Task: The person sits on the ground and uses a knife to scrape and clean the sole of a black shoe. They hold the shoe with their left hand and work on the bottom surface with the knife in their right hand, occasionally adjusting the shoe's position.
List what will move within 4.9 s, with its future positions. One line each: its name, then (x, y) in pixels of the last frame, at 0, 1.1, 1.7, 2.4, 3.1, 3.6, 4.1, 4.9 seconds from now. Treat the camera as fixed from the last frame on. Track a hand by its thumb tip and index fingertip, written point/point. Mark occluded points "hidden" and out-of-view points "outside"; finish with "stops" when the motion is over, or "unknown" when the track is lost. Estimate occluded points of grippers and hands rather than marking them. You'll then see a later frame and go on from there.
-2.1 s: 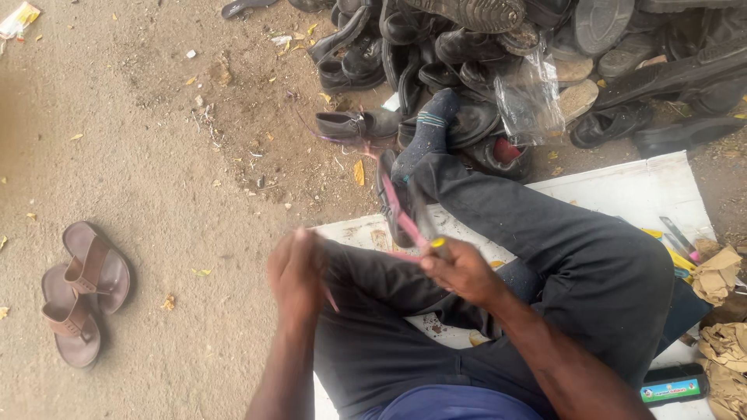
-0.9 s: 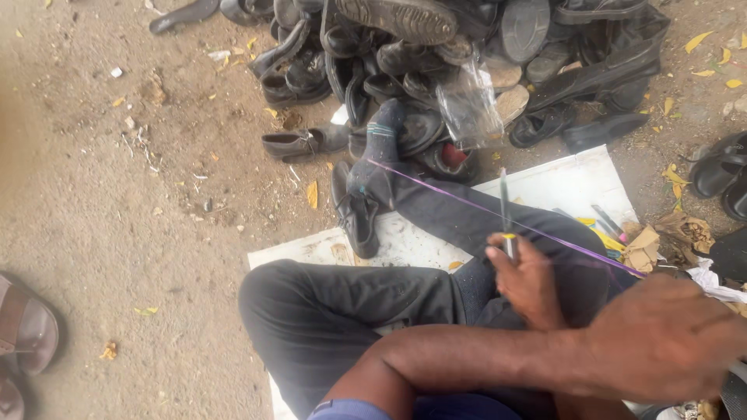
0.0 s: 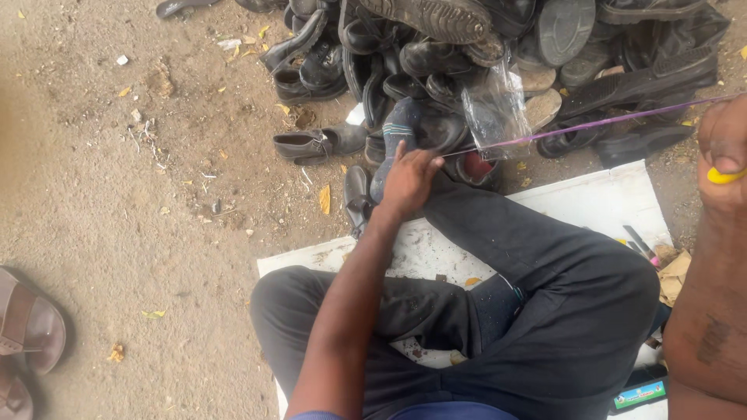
yellow-handled knife: (724, 174) (547, 249) (621, 278) (716, 314) (442, 265) (427, 255) (438, 257) (397, 243)
pink plastic string: (572, 128) (556, 209) hidden hidden hidden hidden hidden hidden
clear plastic bag: (496, 114) (481, 203) hidden hidden hidden hidden hidden hidden
black leather shoe: (358, 198) (358, 198) (375, 194) (375, 217) (379, 199) (367, 203) (369, 214) (378, 213)
left hand: (438, 157)/(424, 146) (525, 271)/(520, 256) (402, 216)/(386, 210) (385, 233)/(382, 232) (391, 231)/(396, 226) (385, 233)/(385, 233) (402, 246)/(396, 247) (380, 224)/(377, 224)
right hand: (733, 143)/(742, 168) (520, 239)/(516, 235) (598, 220)/(608, 213) (587, 232)/(590, 217) (441, 265)/(433, 255) (425, 276)/(430, 260) (438, 270)/(434, 265) (398, 249)/(401, 254)

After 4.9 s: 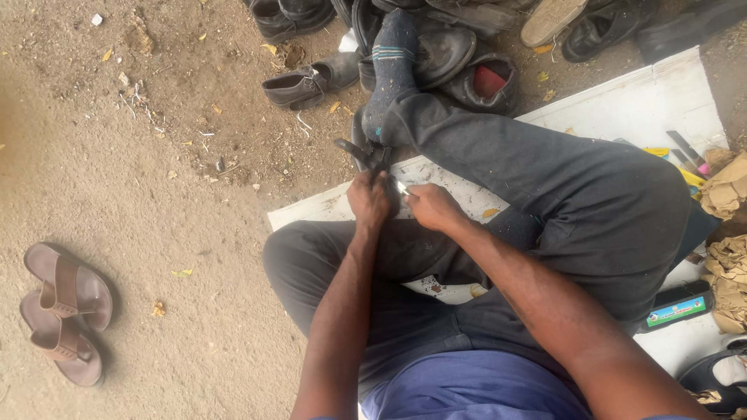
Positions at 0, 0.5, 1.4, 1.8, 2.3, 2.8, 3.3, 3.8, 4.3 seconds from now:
yellow-handled knife: (404, 190) (406, 204) (409, 214) (420, 218) (433, 223) (420, 185) (409, 203) (398, 194) (408, 191)
black leather shoe: (373, 163) (374, 159) (385, 169) (384, 167) (385, 165) (355, 183) (355, 184) (360, 166) (362, 155)
left hand: (383, 171)/(381, 172) (389, 170)/(384, 185) (370, 156)/(373, 154) (370, 156)/(374, 155) (399, 202)/(403, 206) (397, 163)/(395, 157) (380, 159)/(380, 154) (367, 153)/(368, 148) (377, 162)/(369, 164)
right hand: (406, 196)/(410, 200) (409, 213)/(412, 216) (404, 228)/(404, 236) (395, 224)/(389, 227) (433, 233)/(439, 235) (423, 191)/(429, 194) (410, 207)/(413, 207) (400, 207)/(405, 212) (409, 199)/(412, 201)

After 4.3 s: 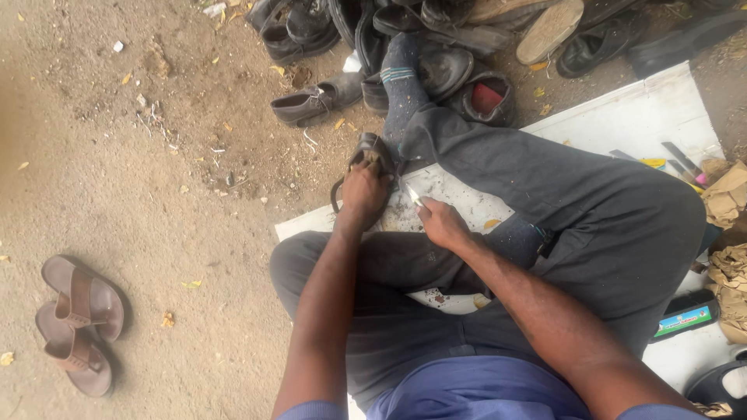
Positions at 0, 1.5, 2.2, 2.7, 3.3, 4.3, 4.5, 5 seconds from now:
yellow-handled knife: (417, 201) (394, 197) (408, 218) (421, 191) (420, 197) (406, 247) (399, 241) (381, 185)
black leather shoe: (371, 166) (365, 180) (364, 179) (383, 182) (384, 179) (384, 183) (386, 183) (362, 180)
left hand: (386, 173)/(379, 175) (369, 170)/(372, 173) (376, 206)/(372, 193) (398, 182)/(392, 179) (405, 180)/(403, 183) (371, 164)/(380, 167) (361, 167)/(372, 168) (350, 198)/(350, 196)
right hand: (417, 208)/(421, 210) (394, 209)/(399, 209) (412, 227)/(416, 222) (424, 196)/(424, 190) (423, 203)/(428, 216) (400, 261)/(401, 264) (392, 238)/(389, 239) (392, 202)/(392, 185)

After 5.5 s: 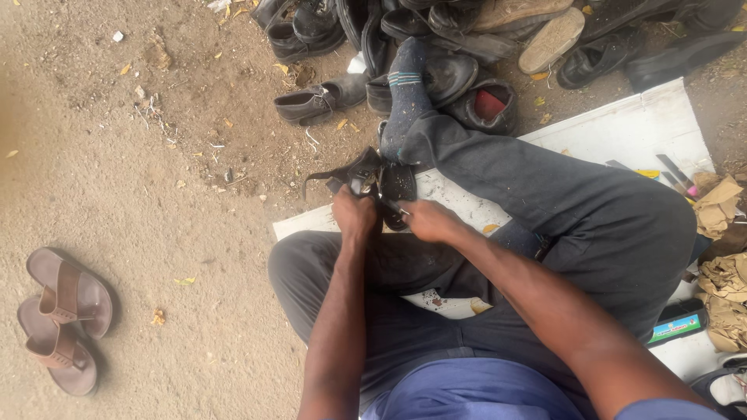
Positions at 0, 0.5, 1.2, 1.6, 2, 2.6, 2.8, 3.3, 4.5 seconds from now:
yellow-handled knife: (399, 209) (430, 219) (421, 214) (413, 212) (416, 203) (454, 161) (449, 154) (429, 169) (395, 180)
black leather shoe: (364, 177) (324, 177) (357, 157) (482, 176) hidden hidden hidden hidden hidden
black stitched shoe sole: (398, 189) (398, 189) (398, 189) (398, 189) (398, 189) (376, 217) (321, 142) hidden hidden
dusty dark shoe with strap: (320, 99) (320, 99) (320, 99) (320, 99) (320, 99) (320, 99) (320, 99) (323, 81) (363, 179)
left hand: (363, 200)/(359, 198) (343, 187)/(325, 178) (354, 189)/(348, 178) (494, 204)/(482, 173) (497, 197)/(486, 167) (361, 219)/(361, 228) (282, 120)/(294, 137) (329, 99)/(308, 90) (379, 174)/(378, 170)
right hand: (406, 218)/(397, 207) (440, 232)/(433, 216) (427, 222)/(422, 206) (426, 228)/(426, 213) (431, 222)/(430, 212) (462, 192)/(464, 169) (458, 184)/(459, 163) (439, 192)/(438, 172) (400, 194)/(402, 176)

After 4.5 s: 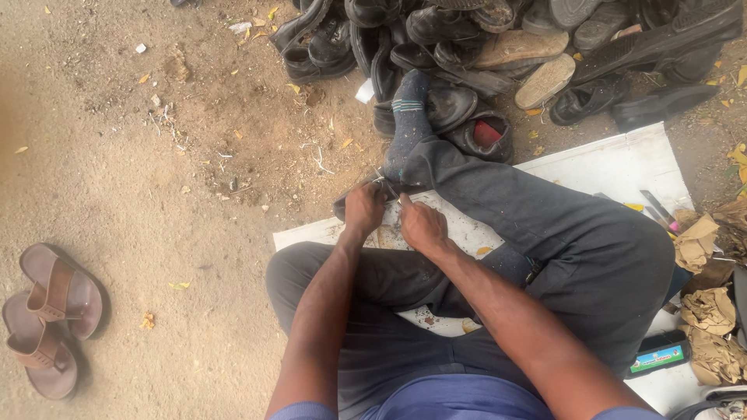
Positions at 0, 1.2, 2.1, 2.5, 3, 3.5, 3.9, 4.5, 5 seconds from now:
yellow-handled knife: (398, 199) (398, 204) (384, 220) (389, 225) (417, 222) (420, 252) (413, 259) (425, 250) (464, 251)
dusty dark shoe with strap: (368, 196) (370, 195) (373, 187) (372, 190) (404, 195) (417, 198) (412, 197) (422, 204) (410, 215)
left hand: (383, 192)/(382, 189) (388, 188)/(381, 191) (377, 181)/(376, 183) (371, 201)/(372, 198) (409, 202)/(403, 207) (407, 192)/(413, 190) (397, 187)/(403, 191) (404, 222)/(411, 224) (437, 245)/(441, 238)
right hand: (403, 213)/(405, 196) (402, 218)/(403, 216) (384, 232)/(384, 230) (391, 236)/(392, 231) (417, 229)/(415, 229) (419, 262)/(419, 256) (409, 269)/(408, 274) (428, 260)/(426, 268) (467, 254)/(466, 251)

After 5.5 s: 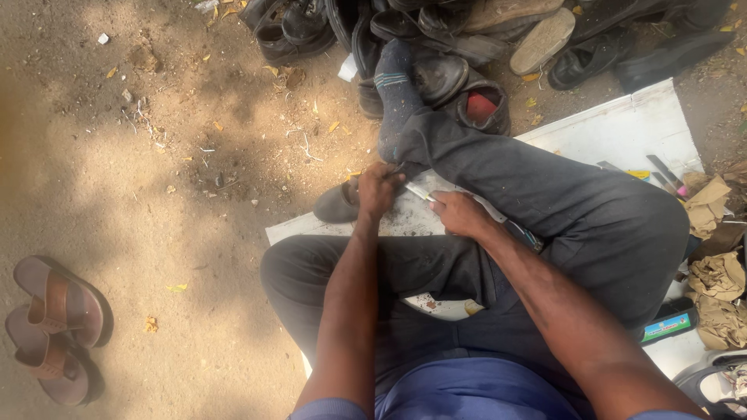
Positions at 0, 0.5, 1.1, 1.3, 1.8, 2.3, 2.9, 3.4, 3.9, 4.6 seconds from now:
yellow-handled knife: (423, 194) (417, 212) (404, 212) (397, 207) (395, 239) (408, 210) (407, 203) (418, 240) (414, 247) (402, 248)
dusty dark shoe with strap: (354, 198) (358, 204) (366, 189) (368, 181) (363, 180) (375, 172) (380, 157) (388, 167) stops
left hand: (402, 178)/(400, 172) (386, 169)/(387, 167) (366, 167)/(369, 159) (361, 165)/(366, 155) (347, 159)/(352, 155) (378, 194)/(374, 194) (391, 183)/(385, 185) (393, 182)/(395, 186) (385, 183)/(391, 184) (370, 178)/(381, 176)
right hand: (432, 206)/(433, 203) (424, 219)/(425, 219) (408, 224)/(411, 222) (399, 217)/(402, 217) (403, 248)/(405, 247) (414, 222)/(416, 216) (407, 210)/(410, 211) (418, 253)/(422, 251) (410, 259)/(416, 256) (397, 258)/(400, 252)

